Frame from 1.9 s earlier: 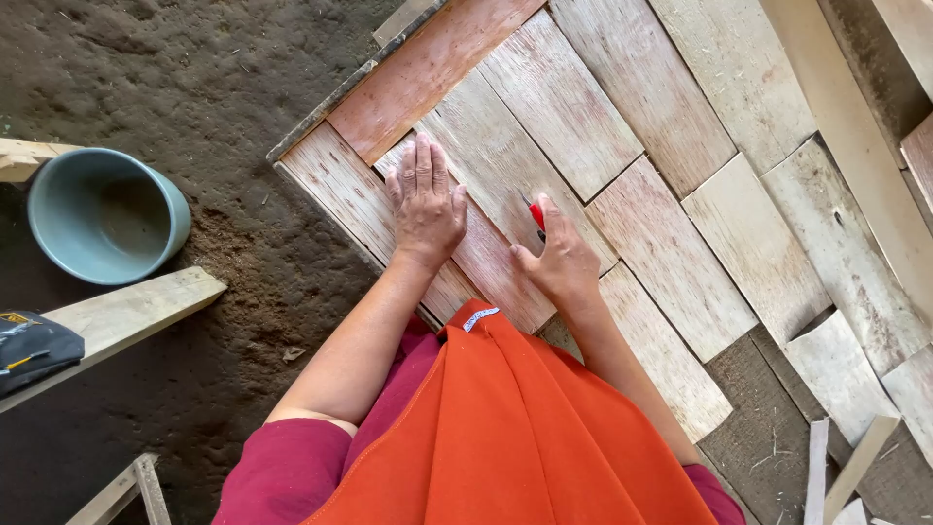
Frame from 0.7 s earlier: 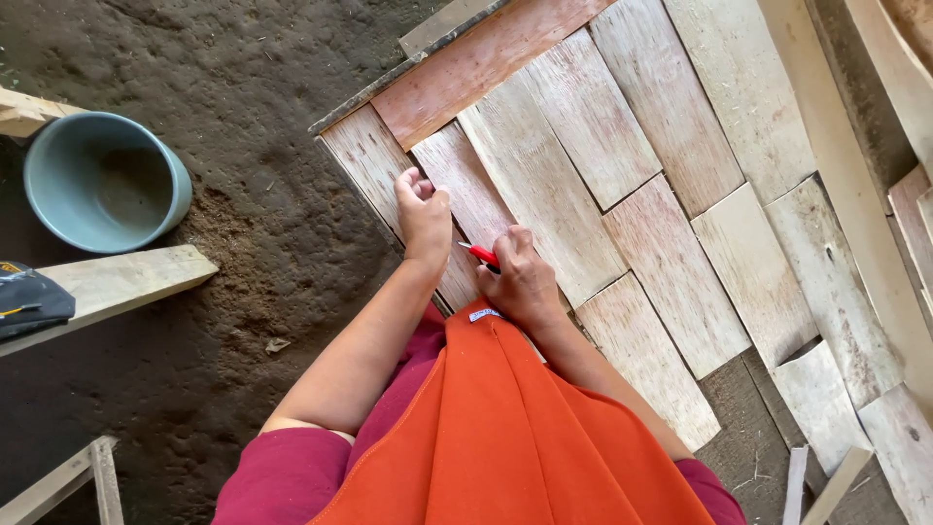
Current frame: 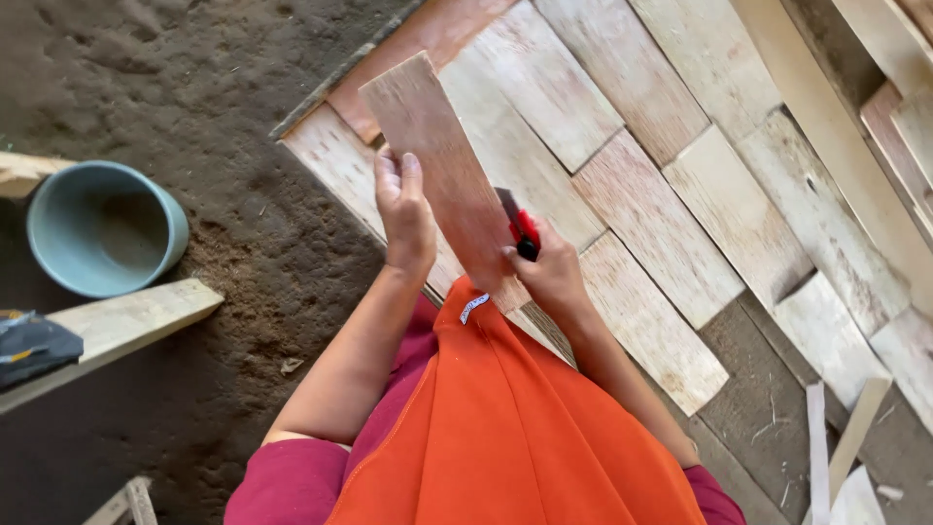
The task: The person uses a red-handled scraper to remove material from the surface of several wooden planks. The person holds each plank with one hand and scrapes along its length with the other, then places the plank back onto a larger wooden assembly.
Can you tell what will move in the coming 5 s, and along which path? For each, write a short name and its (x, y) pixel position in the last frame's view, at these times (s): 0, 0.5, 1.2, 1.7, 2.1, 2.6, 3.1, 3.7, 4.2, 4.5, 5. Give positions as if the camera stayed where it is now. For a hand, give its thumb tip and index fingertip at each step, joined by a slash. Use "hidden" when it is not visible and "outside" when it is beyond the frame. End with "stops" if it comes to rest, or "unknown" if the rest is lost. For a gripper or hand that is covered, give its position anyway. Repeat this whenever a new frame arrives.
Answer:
red-handled utility knife: (525, 225) (735, 354) (766, 435) (816, 458) (824, 471) (833, 464) (876, 509) (758, 454) (753, 450) (756, 454) (762, 503)
pinkish thin wooden plank: (445, 182) (726, 288) (748, 426) (763, 438) (757, 429) (740, 421) (763, 436) (750, 425) (739, 426) stops
narrow tan wooden strip: (853, 437) (853, 437) (853, 437) (859, 447) (859, 444) (848, 435) (885, 478) (769, 445) (768, 440) stops
left hand: (408, 155)/(409, 139) (654, 312)/(677, 286) (712, 450)/(751, 424) (740, 474)/(756, 436) (765, 498)/(784, 468) (781, 500)/(798, 465) (748, 455)/(780, 429) (725, 420)/(764, 406) (747, 417)/(758, 394) (755, 422)/(759, 390) (762, 422)/(762, 389)
right hand: (506, 251)/(517, 223) (713, 350)/(735, 339) (746, 448)/(753, 444) (794, 470)/(822, 471) (811, 476)/(831, 478) (816, 473)/(827, 468) (862, 505)/(882, 487) (744, 465)/(774, 435) (740, 462)/(769, 435) (746, 468)/(771, 436) (752, 510)/(779, 473)

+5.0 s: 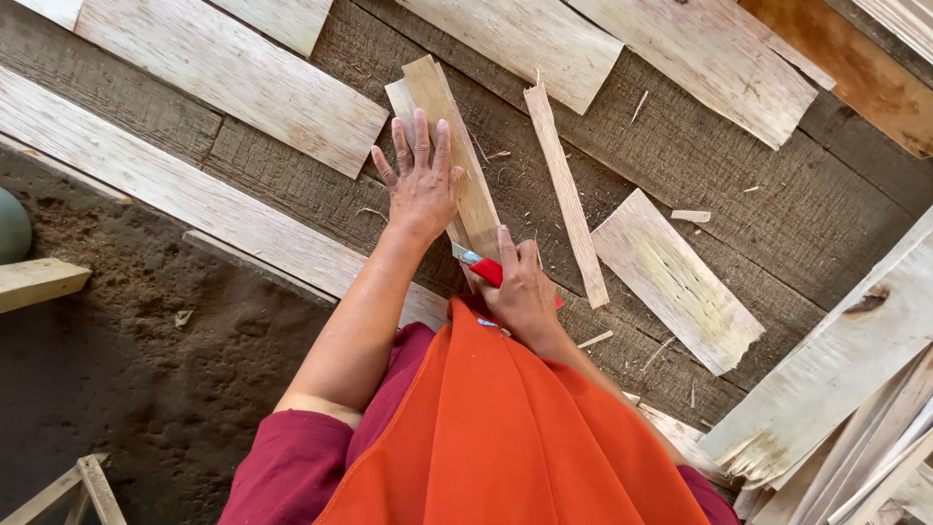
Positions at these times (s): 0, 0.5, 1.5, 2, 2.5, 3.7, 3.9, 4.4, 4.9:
red-handled utility knife: (487, 270) (487, 270) (508, 302) (506, 309) (505, 310) (509, 307) (530, 269) (478, 83) (456, 89)
left hand: (460, 169)/(444, 125) (465, 174)/(443, 124) (484, 221)/(445, 134) stops
right hand: (473, 280)/(502, 228) (480, 284)/(502, 226) (492, 316)/(516, 279) (495, 321)/(515, 286) (496, 323)/(515, 286) (497, 319)/(521, 286) (520, 280)/(528, 263) (473, 94)/(487, 95) (454, 111)/(464, 72)

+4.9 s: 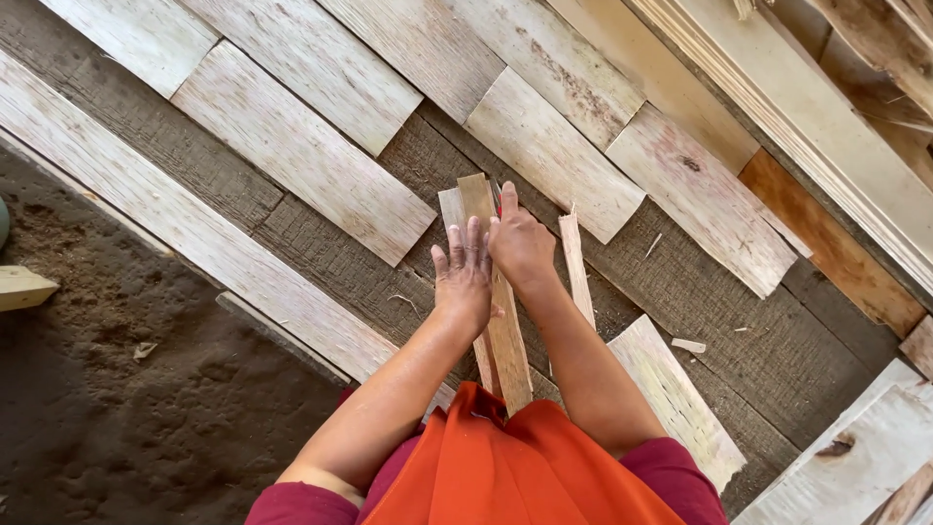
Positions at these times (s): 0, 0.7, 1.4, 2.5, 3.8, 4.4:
red-handled utility knife: (500, 206) (494, 197) (493, 207) (506, 260) (501, 250) (504, 266)
left hand: (502, 320)/(484, 240) (500, 327)/(483, 241) (500, 326)/(483, 240) (491, 323)/(486, 239) (496, 324)/(485, 237) (489, 288)/(487, 239)
right hand: (495, 224)/(508, 193) (489, 212)/(501, 204) (485, 235)/(498, 225) (506, 295)/(509, 286) (496, 270)/(505, 263) (498, 292)/(505, 283)

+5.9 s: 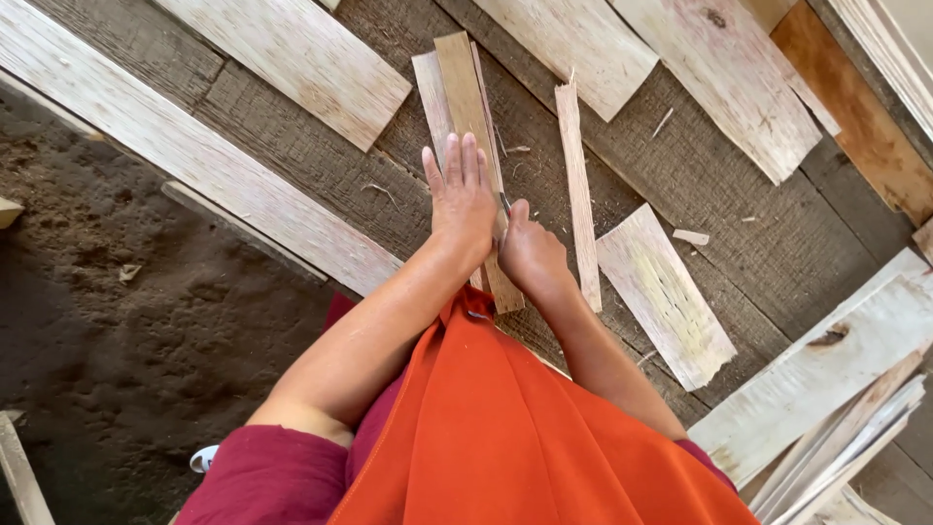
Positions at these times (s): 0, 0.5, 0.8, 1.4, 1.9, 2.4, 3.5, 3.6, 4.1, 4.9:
red-handled utility knife: (506, 206) (506, 214) (511, 228) (516, 244) (523, 265) (530, 290) (527, 272) (541, 273) (547, 276) (488, 233)
pinkish thin wooden plank: (453, 163) (447, 155) (449, 158) (453, 158) (452, 157) (454, 154) (466, 167) (467, 170) (472, 163) (419, 123)
narrow tan wooden strip: (480, 171) (477, 166) (480, 168) (481, 164) (478, 157) (480, 155) (486, 160) (493, 156) (577, 137) (579, 169)
left hand: (475, 196)/(481, 152) (486, 219)/(486, 182) (482, 222)/(487, 184) (484, 222)/(489, 180) (500, 257)/(484, 179) (497, 259)/(486, 179) (486, 226)/(491, 171) (472, 204)/(463, 169) (477, 192)/(440, 163) (412, 144)/(416, 152)
right hand: (505, 236)/(513, 227) (501, 232)/(515, 231) (513, 256)/(520, 246) (505, 267)/(525, 264) (527, 292)/(529, 285) (534, 301)/(534, 313) (502, 291)/(531, 272) (513, 289)/(543, 271) (523, 274)/(545, 267) (455, 254)/(499, 205)

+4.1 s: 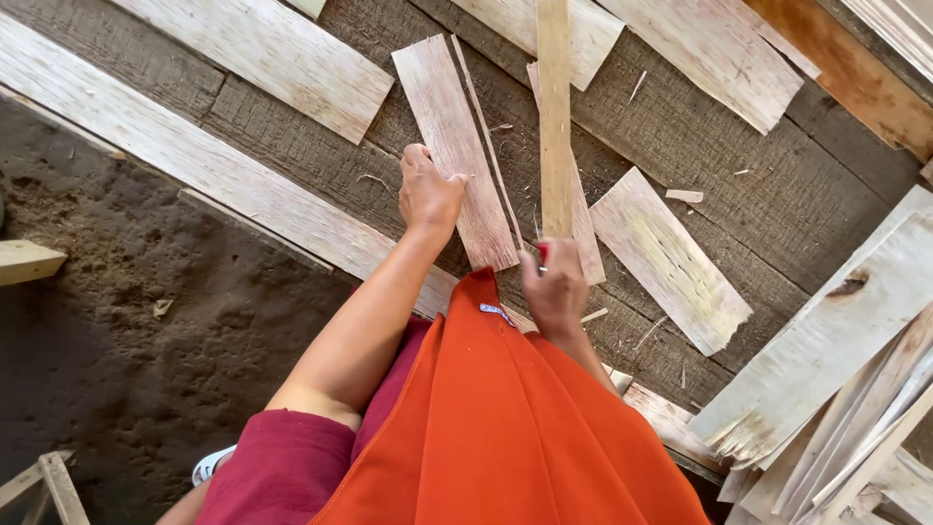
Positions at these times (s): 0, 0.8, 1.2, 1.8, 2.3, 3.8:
red-handled utility knife: (542, 254) (479, 215) (372, 172) (132, 46) outside outside
pinkish thin wooden plank: (458, 153) (405, 117) (289, 87) outside outside outside
narrow tan wooden strip: (554, 117) outside stops
left hand: (465, 180)/(428, 156) (398, 139)/(402, 145) (273, 121)/(217, 84) (6, 11)/outside outside outside
right hand: (519, 254)/(539, 246) (449, 239)/(486, 187) (349, 207)/(379, 147) (122, 78)/(139, 7) outside outside

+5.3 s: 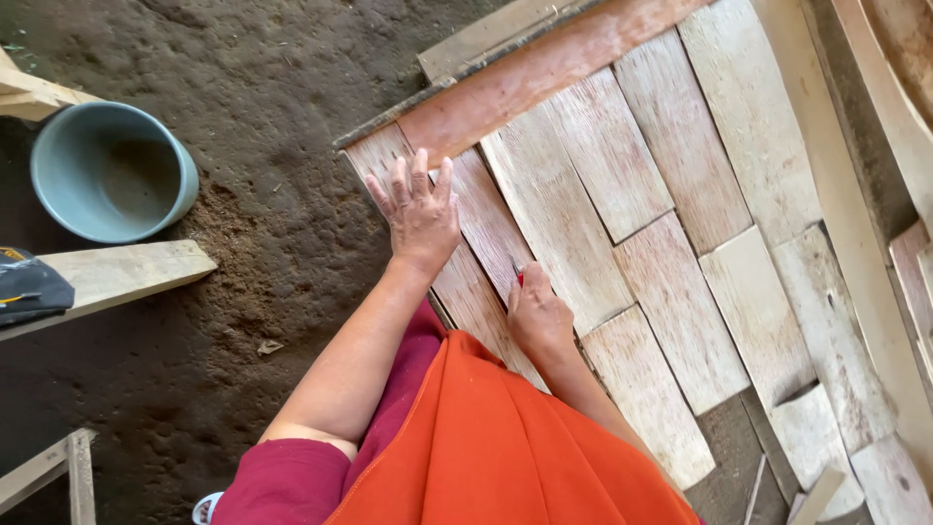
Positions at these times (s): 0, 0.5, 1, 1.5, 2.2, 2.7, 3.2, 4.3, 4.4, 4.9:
red-handled utility knife: (520, 276) (526, 296) (526, 298) (566, 241) (560, 232) (559, 237) (562, 254) (566, 254) (567, 255) (596, 192)
pinkish thin wooden plank: (493, 241) (501, 252) stops
left hand: (452, 199)/(446, 164) (487, 212)/(473, 167) (488, 215)/(471, 168) (503, 214)/(520, 158) (554, 187)/(557, 146) (560, 189)/(560, 147) (557, 190)/(559, 148) (562, 211)/(561, 150) stops
right hand: (515, 282)/(520, 286) (529, 314)/(534, 300) (526, 314)/(530, 305) (549, 250)/(574, 218) (538, 249)/(570, 202) (539, 250)/(570, 207) (538, 262)/(574, 223) (541, 262)/(574, 225) (544, 258)/(572, 225) (599, 202)/(598, 203)

